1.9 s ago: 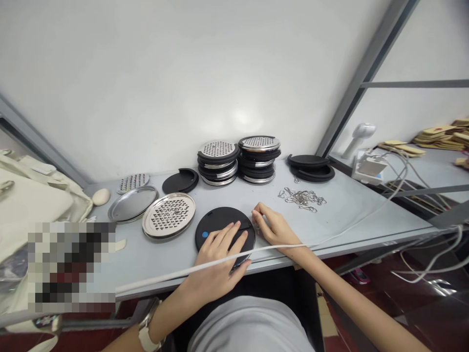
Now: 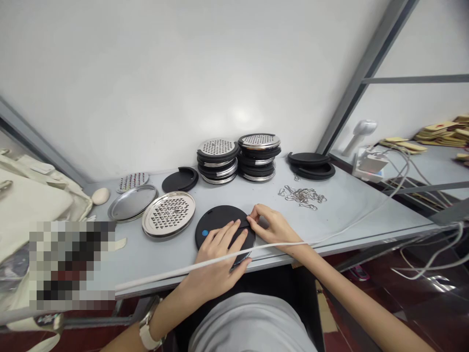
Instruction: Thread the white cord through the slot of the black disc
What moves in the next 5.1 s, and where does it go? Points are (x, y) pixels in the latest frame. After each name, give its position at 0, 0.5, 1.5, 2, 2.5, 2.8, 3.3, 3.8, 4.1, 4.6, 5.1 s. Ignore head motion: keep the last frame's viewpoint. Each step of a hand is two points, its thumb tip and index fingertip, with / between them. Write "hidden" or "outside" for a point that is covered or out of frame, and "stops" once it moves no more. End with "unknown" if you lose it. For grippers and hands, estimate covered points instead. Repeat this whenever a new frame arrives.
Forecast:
right hand: (250, 219)/(252, 225) (249, 217)/(256, 224) (250, 216)/(251, 220) (249, 216)/(249, 219) (250, 216)/(249, 215) (251, 215)/(251, 218) (251, 218)/(250, 221) (254, 224)/(249, 220) stops

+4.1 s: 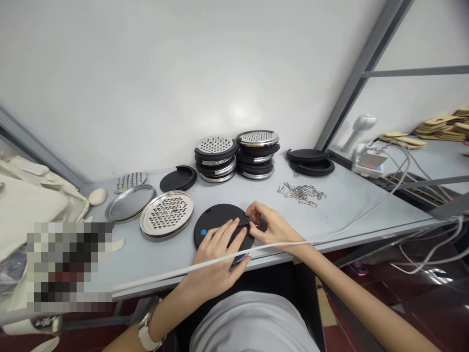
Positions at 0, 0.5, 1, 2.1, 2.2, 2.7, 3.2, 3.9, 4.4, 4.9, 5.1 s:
right hand: (253, 224)/(249, 219) (252, 225)/(247, 219) (253, 226)/(249, 220) (252, 216)/(246, 212) (253, 213)/(247, 212) (252, 212)/(251, 215) (249, 215)/(249, 219) (251, 222)/(248, 220) (254, 222)/(248, 221) (253, 221)/(250, 220) (252, 225)/(249, 220)

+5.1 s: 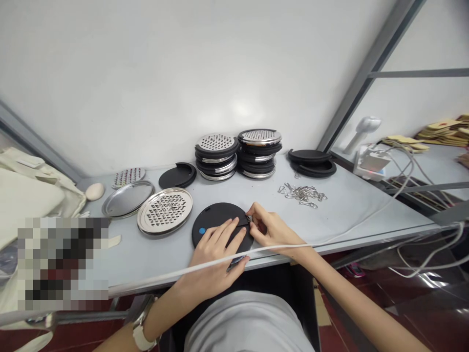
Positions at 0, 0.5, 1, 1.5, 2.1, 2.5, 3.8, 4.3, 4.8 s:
small metal clip: (250, 217) (250, 218) (250, 217) (250, 217) (251, 209) (255, 206) (250, 211) stops
right hand: (252, 225)/(249, 220) (251, 225)/(250, 220) (252, 226)/(250, 220) (254, 227)/(249, 220) (253, 212)/(251, 212) (257, 208)/(253, 209) (254, 209)/(249, 213) (249, 216)/(251, 218) (250, 212)/(248, 214)

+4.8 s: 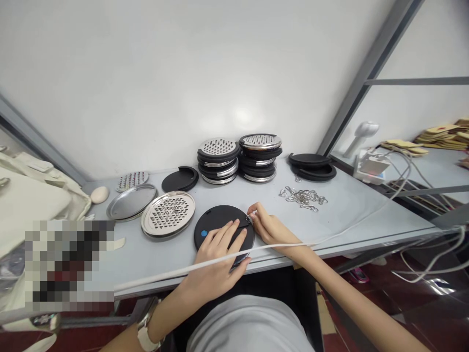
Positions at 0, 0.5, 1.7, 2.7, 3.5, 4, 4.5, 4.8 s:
right hand: (252, 215)/(250, 217) (251, 216)/(250, 218) (250, 227)/(252, 228) (256, 225)/(254, 227) (252, 220)/(247, 220) (252, 226)/(249, 223) stops

